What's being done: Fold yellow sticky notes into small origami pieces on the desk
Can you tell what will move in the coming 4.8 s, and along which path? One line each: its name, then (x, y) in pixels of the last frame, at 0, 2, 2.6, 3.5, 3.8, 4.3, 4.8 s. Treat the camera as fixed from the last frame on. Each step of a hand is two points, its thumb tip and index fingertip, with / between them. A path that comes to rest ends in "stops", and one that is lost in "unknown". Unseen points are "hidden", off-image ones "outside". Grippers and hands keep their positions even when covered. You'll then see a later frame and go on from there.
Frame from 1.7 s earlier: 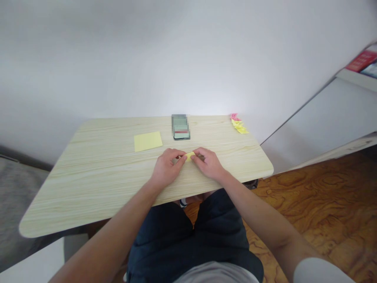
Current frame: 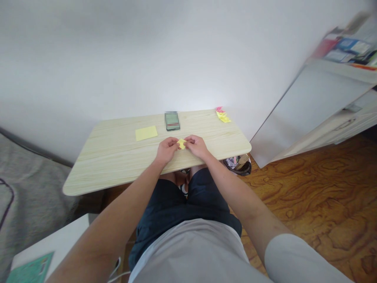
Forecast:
folded yellow sticky note: (181, 144) (252, 131) (255, 126) (201, 128) (193, 131) (179, 131) (168, 123)
left hand: (181, 145)/(180, 143) (250, 131)/(250, 132) (251, 125)/(252, 125) (198, 129)/(199, 128) (190, 132)/(190, 131) (177, 131)/(177, 130) (167, 121)/(166, 122)

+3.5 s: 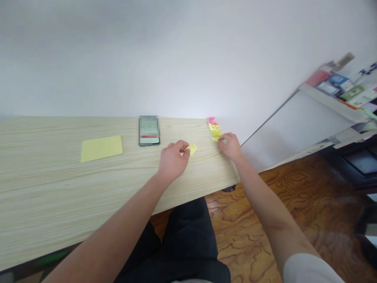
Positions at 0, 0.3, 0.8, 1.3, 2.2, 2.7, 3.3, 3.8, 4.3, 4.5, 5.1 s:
folded yellow sticky note: (192, 149) (180, 153) (159, 155) (142, 140) (144, 146) (145, 146) (146, 143) (146, 144) (148, 144) (148, 145) (147, 148)
left hand: (188, 150)/(189, 148) (175, 154)/(176, 151) (156, 156)/(157, 153) (141, 138)/(140, 137) (138, 146)/(140, 145) (141, 143)/(143, 145) (143, 145)/(145, 143) (141, 144)/(144, 146) (145, 145)/(148, 148) (145, 146)/(147, 150) (146, 147)/(147, 151)
right hand: (222, 143)/(219, 141) (224, 144)/(221, 141) (163, 154)/(165, 153) (144, 139)/(151, 140) (149, 145)/(150, 144) (149, 145)/(151, 140) (151, 140)/(151, 141) (150, 141)/(151, 142) (147, 145)/(149, 146) stops

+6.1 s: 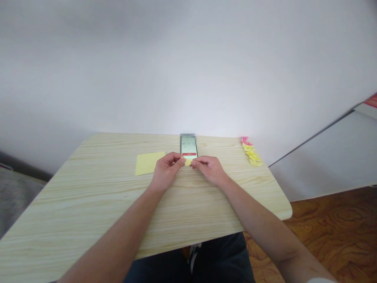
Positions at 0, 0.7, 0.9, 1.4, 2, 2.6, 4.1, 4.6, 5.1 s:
folded yellow sticky note: (188, 162) (189, 158) (190, 159) (191, 160) (191, 159) (191, 162) (191, 165) (191, 163) (193, 168)
right hand: (193, 163)/(191, 166) (195, 159)/(193, 157) (194, 162)/(193, 158) (195, 161)/(194, 161) (193, 163)/(193, 161) (192, 163)/(194, 157) (196, 164)/(195, 163) (197, 164)/(196, 161) (193, 166)/(193, 166)

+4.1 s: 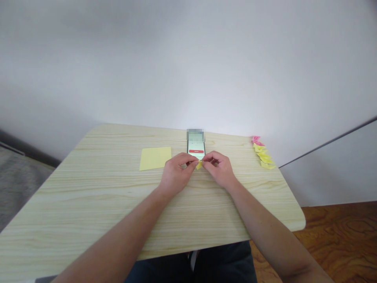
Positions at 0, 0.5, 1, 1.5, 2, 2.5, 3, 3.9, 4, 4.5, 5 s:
right hand: (205, 164)/(203, 162) (206, 163)/(205, 160) (202, 165)/(202, 165) (202, 166)/(202, 168) (204, 163)/(208, 166) (203, 165)/(208, 169) (204, 164)/(204, 168) (201, 164)/(201, 157) (200, 165)/(201, 159) (201, 169)/(197, 165) (199, 171)/(197, 169)

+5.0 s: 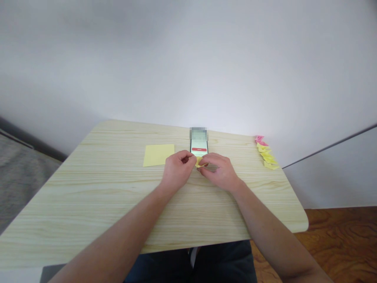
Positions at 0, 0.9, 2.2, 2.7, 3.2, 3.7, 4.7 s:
left hand: (194, 159)/(195, 163) (200, 162)/(197, 160) (200, 161)/(195, 155) (199, 160)/(194, 155) (200, 160)/(198, 162) stops
right hand: (202, 168)/(200, 167) (203, 162)/(204, 160) (203, 162)/(205, 153) (202, 163)/(203, 168) (204, 162)/(203, 167) (205, 159)/(204, 165) (207, 156)/(206, 161)

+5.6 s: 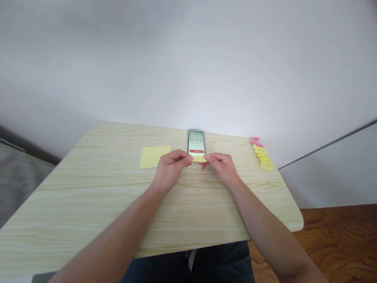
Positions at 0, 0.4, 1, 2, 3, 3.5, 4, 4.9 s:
folded yellow sticky note: (199, 159) (199, 156) (199, 162) (199, 169) (200, 169) (204, 170) (205, 173) (244, 138)
left hand: (193, 157)/(192, 161) (192, 157)/(192, 159) (196, 163)/(196, 163) (193, 170)/(197, 167) (195, 169)/(198, 169) (196, 172)/(201, 172) (198, 173)/(202, 174) (200, 171)/(204, 165)
right hand: (207, 156)/(202, 163) (207, 155)/(203, 160) (205, 163)/(203, 161) (203, 170)/(202, 170) (202, 171)/(201, 171) (209, 174)/(207, 171) (212, 178)/(207, 178) (252, 140)/(248, 141)

